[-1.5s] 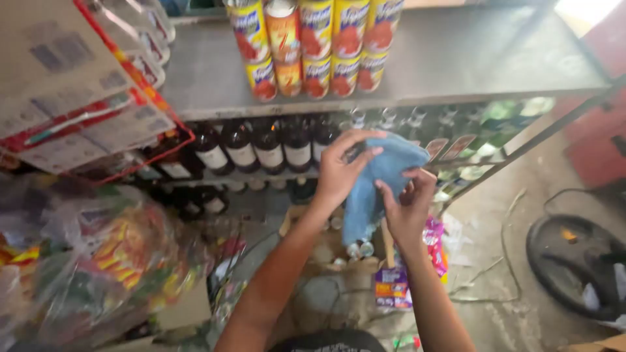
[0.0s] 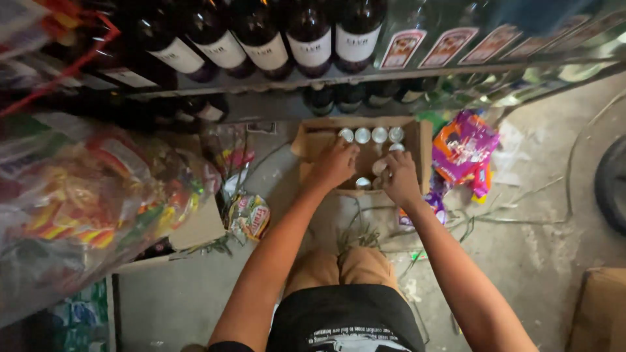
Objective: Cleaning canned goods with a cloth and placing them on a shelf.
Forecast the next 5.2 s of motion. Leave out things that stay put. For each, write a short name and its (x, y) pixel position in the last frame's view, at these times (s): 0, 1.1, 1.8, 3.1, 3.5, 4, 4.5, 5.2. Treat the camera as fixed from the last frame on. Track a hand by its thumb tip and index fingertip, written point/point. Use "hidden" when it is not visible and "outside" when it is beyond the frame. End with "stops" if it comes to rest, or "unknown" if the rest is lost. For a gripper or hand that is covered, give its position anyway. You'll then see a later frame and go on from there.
yellow-label can: hidden hidden hidden (346, 164) (330, 155) (325, 154) (326, 153) (342, 151)
yellow-label can: hidden hidden hidden (365, 184) (354, 166) (345, 164) (344, 164) (390, 144)
left hand: (352, 160)/(356, 151) (355, 181)/(342, 151) (347, 173)/(344, 158) (338, 147)/(351, 150) (316, 138)/(340, 139) (310, 138)/(337, 138) (312, 137)/(336, 136) (337, 136)/(349, 140)
right hand: (387, 170)/(383, 160) (360, 184)/(366, 160) (367, 178)/(372, 166) (372, 167)/(375, 154) (366, 147)/(369, 142) (376, 147)/(390, 126) (391, 125)/(398, 104) (377, 147)/(394, 135)

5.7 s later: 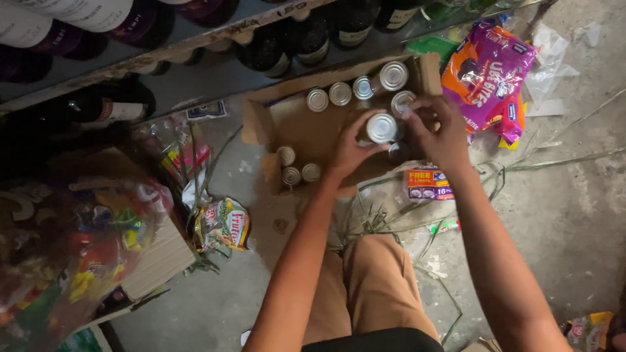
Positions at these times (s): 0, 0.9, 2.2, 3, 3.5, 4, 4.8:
yellow-label can: (379, 129) (409, 135) (395, 133) stops
red-label can: (317, 100) (317, 100) (315, 109) (328, 100) (370, 88) (407, 70) (397, 62)
silver-top can: (339, 94) (339, 94) (330, 98) (358, 80) (366, 79) stops
left hand: (390, 147)/(382, 110) (391, 145)/(388, 128) (311, 118)/(308, 94) (338, 120)/(326, 81) (381, 112)/(371, 64) (387, 108)/(390, 88) (296, 152)/(299, 144)
right hand: (404, 120)/(416, 105) (410, 152)/(423, 120) (328, 117)/(337, 83) (369, 99)/(370, 81) (394, 115)/(396, 62) (395, 91)/(412, 62) (313, 172)/(307, 158)

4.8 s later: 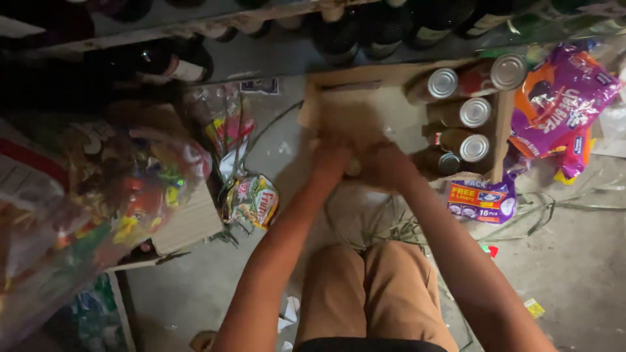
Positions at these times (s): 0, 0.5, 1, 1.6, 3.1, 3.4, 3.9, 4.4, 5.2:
orange-label can: hidden (338, 161) (341, 159) hidden (436, 62) (433, 62) (423, 71) (430, 72) (445, 80)
pull-tab can: hidden hidden (397, 142) hidden (493, 96) (492, 98) (499, 99) (491, 114) (491, 114)
left hand: (346, 145)/(350, 137) (340, 148)/(341, 138) (335, 170)/(334, 155) (349, 130)/(359, 120) (434, 92)/(451, 52) (427, 90)/(442, 52) (424, 97)/(423, 38) (426, 97)/(433, 39) (413, 118)/(415, 81)
right hand: (362, 168)/(358, 153) (331, 178)/(352, 158) (393, 159)/(411, 155) (409, 141)/(408, 114) (472, 118)/(511, 96) (466, 122)/(509, 100) (479, 107)/(539, 102) (445, 93)/(465, 49) (444, 107)/(460, 46)

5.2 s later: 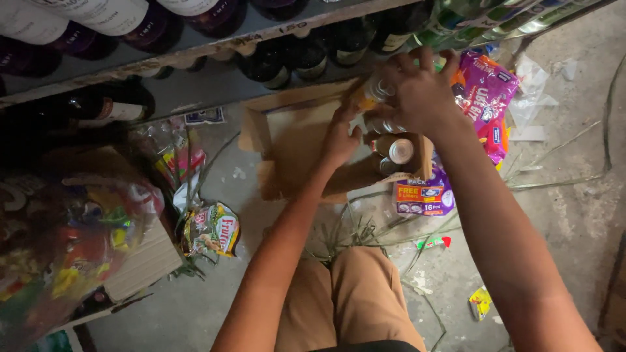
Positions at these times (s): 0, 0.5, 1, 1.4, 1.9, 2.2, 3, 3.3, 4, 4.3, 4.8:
silver-top can: hidden hidden (336, 166) (336, 167) (381, 163) (414, 159) (411, 151) (407, 150) (416, 152) stops
left hand: (359, 129)/(353, 97) (340, 145)/(335, 120) (330, 170)/(335, 158) (330, 178)/(331, 156) (368, 175)/(371, 145) (391, 167)/(403, 140) (387, 174)/(390, 144) (388, 180)/(386, 145) (369, 187)/(367, 169) (380, 216)/(378, 193) (377, 180)/(386, 173)
right hand: (378, 118)/(380, 65) (375, 160)/(367, 153) (348, 180)/(336, 151) (353, 171)/(342, 153) (379, 184)/(389, 146) (411, 178)/(425, 146) (410, 169)/(419, 140) (403, 174)/(415, 138) (431, 177)/(448, 175) (405, 207)/(401, 187) (410, 208)/(403, 187)

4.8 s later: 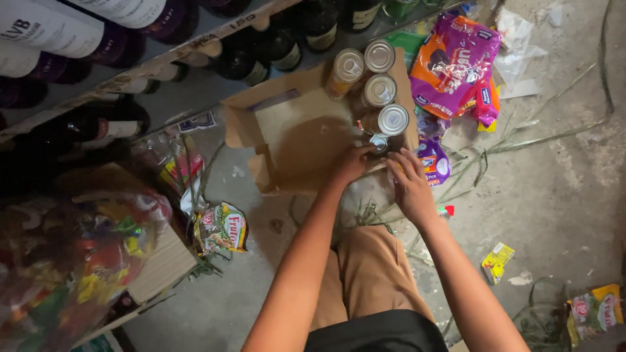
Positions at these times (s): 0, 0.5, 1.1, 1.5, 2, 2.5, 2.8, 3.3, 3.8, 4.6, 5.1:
blue cloth: hidden hidden hidden hidden hidden hidden outside outside hidden (383, 270) outside
yellow Argentina can: (378, 144) (375, 148) (368, 146) (358, 145) (331, 149) (341, 160) (349, 197) (338, 198) outside (335, 205) (285, 256)
left hand: (367, 155)/(376, 147) (377, 156)/(372, 147) (356, 146)/(356, 147) (359, 150)/(359, 144) (339, 162)/(333, 135) (351, 191)/(326, 142) (344, 203)/(345, 145) (289, 193)/(370, 176) unknown
right hand: (396, 178)/(386, 159) (400, 179)/(387, 158) (370, 173)/(380, 169) (358, 167)/(361, 159) (356, 167)/(347, 150) (343, 180)/(346, 131) (348, 222)/(362, 179) (406, 190)/(421, 189) unknown

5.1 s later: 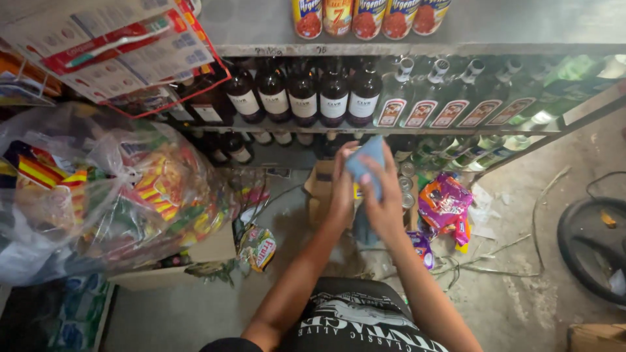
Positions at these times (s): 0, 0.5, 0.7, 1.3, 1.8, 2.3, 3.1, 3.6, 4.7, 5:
blue cloth: (368, 181) (359, 193) (368, 202) (361, 212) (368, 208) (369, 212) (379, 202) (368, 197) (383, 203) (348, 185)
yellow Argentina can: (356, 184) (349, 176) (356, 181) (351, 184) (345, 183) (354, 189) (345, 190) (347, 183) (332, 175) (327, 176)
left hand: (346, 155)/(355, 145) (333, 162)/(347, 151) (342, 162)/(351, 151) (337, 165)/(349, 153) (326, 166)/(341, 154) (338, 164)/(354, 150) (326, 176)/(346, 175) (361, 200)/(337, 167) (309, 159)/(321, 159) (320, 163)/(335, 162)
right hand: (362, 179)/(360, 160) (358, 187)/(352, 168) (379, 168)/(374, 149) (373, 175)/(364, 162) (371, 178)/(370, 174) (371, 174)/(373, 167) (377, 207)/(368, 182) (357, 212)/(356, 190) (416, 187)/(417, 173) (346, 194)/(361, 176)

